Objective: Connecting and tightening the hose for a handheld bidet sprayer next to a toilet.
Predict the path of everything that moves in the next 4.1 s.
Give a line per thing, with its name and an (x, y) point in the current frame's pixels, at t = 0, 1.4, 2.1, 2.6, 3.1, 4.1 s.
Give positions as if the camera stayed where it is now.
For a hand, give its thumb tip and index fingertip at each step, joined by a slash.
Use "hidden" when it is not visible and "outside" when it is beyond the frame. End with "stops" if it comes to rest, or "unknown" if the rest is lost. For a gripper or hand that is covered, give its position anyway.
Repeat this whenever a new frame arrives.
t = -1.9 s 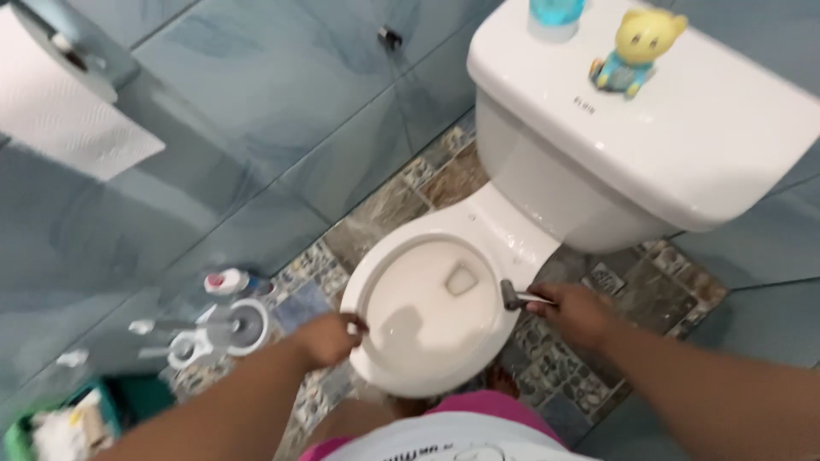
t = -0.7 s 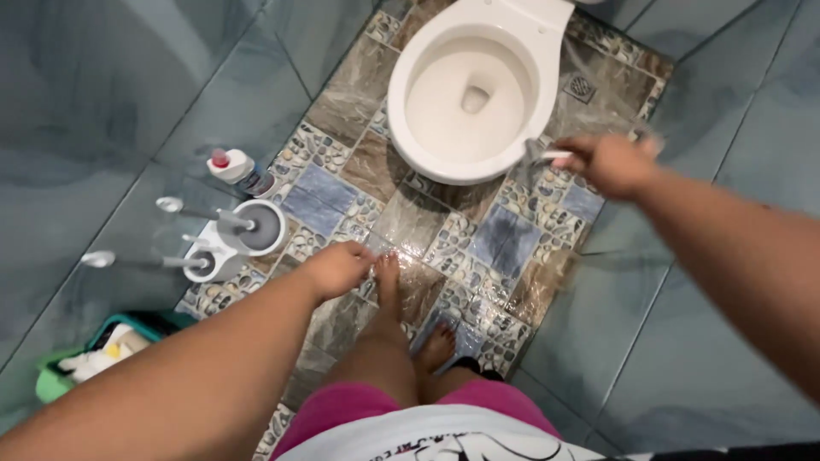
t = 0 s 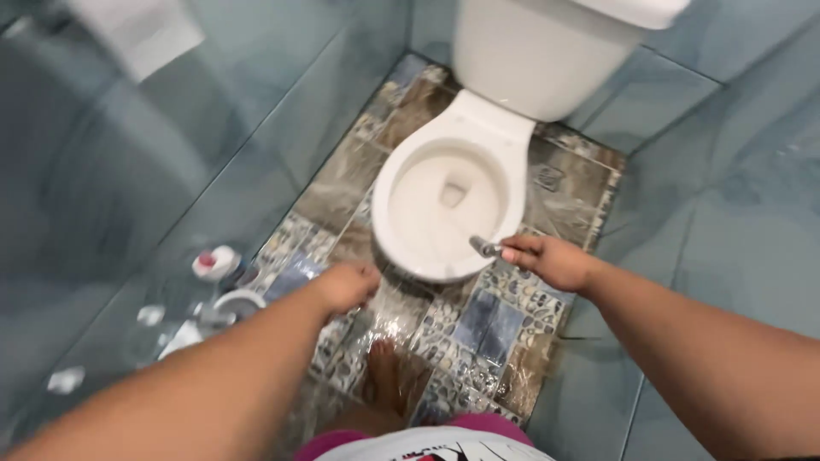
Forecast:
chrome handheld bidet sprayer with hose: (497, 250) (740, 29) outside outside (376, 87) (376, 236)
left hand: (378, 279)/(375, 290) (718, 37)/(718, 39) outside outside (324, 83)/(325, 77) (326, 342)/(329, 345)
right hand: (507, 253)/(503, 242) (750, 14)/(734, 33) outside outside (369, 56)/(367, 79) (374, 242)/(391, 229)

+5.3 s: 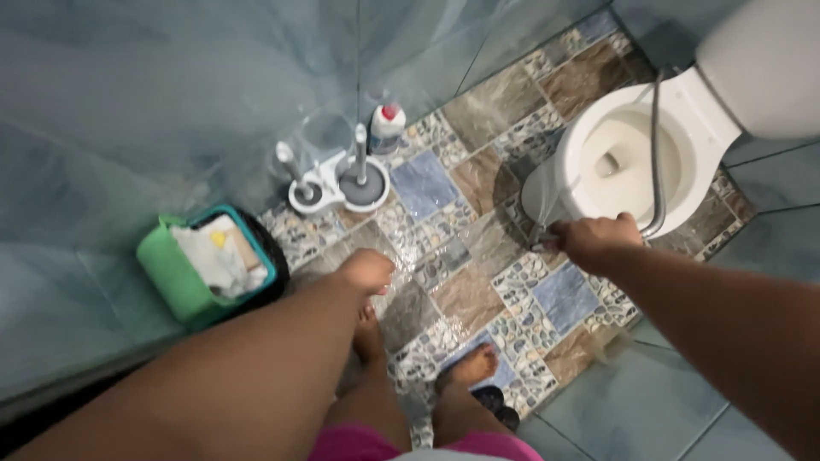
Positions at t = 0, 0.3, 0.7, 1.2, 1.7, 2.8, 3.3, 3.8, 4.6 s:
chrome handheld bidet sprayer with hose: (553, 238) (567, 242) (661, 229) (811, 198) (657, 201) (634, 366) (732, 327) (778, 202) outside
left hand: (379, 281)/(379, 275) (460, 218)/(461, 223) (542, 216)/(542, 219) (653, 172)/(641, 175) (595, 136)/(588, 130) (653, 208)/(641, 232) (703, 188)/(687, 215) (690, 95)/(684, 122) outside
right hand: (548, 244)/(552, 236) (556, 252)/(561, 242) (685, 211)/(658, 214) outside (686, 203)/(663, 190) (650, 385)/(639, 370) (756, 347)/(747, 336) (813, 216)/(795, 201) outside

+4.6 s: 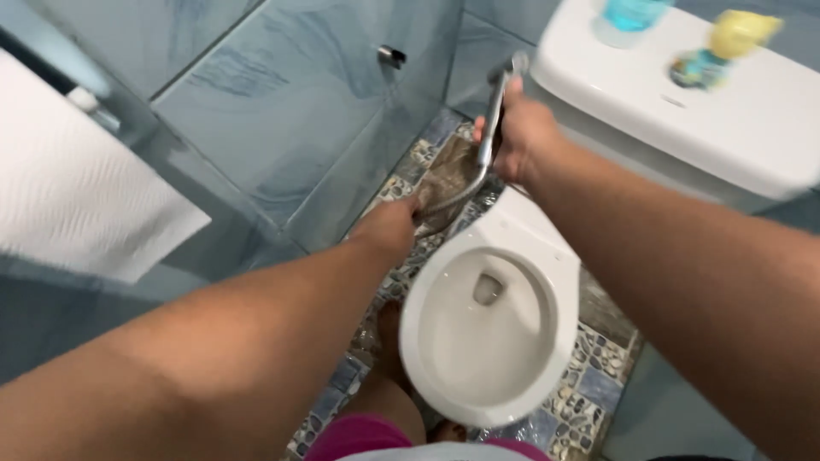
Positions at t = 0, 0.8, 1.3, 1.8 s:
chrome handheld bidet sprayer with hose: (496, 109) (426, 49) (419, 44) (424, 34)
left hand: (402, 220)/(417, 209) (441, 179)/(433, 184) (433, 185)/(432, 181) (432, 174)/(429, 179)
right hand: (516, 81)/(490, 102) (418, 44)/(423, 40) (424, 39)/(421, 35) (414, 37)/(425, 39)

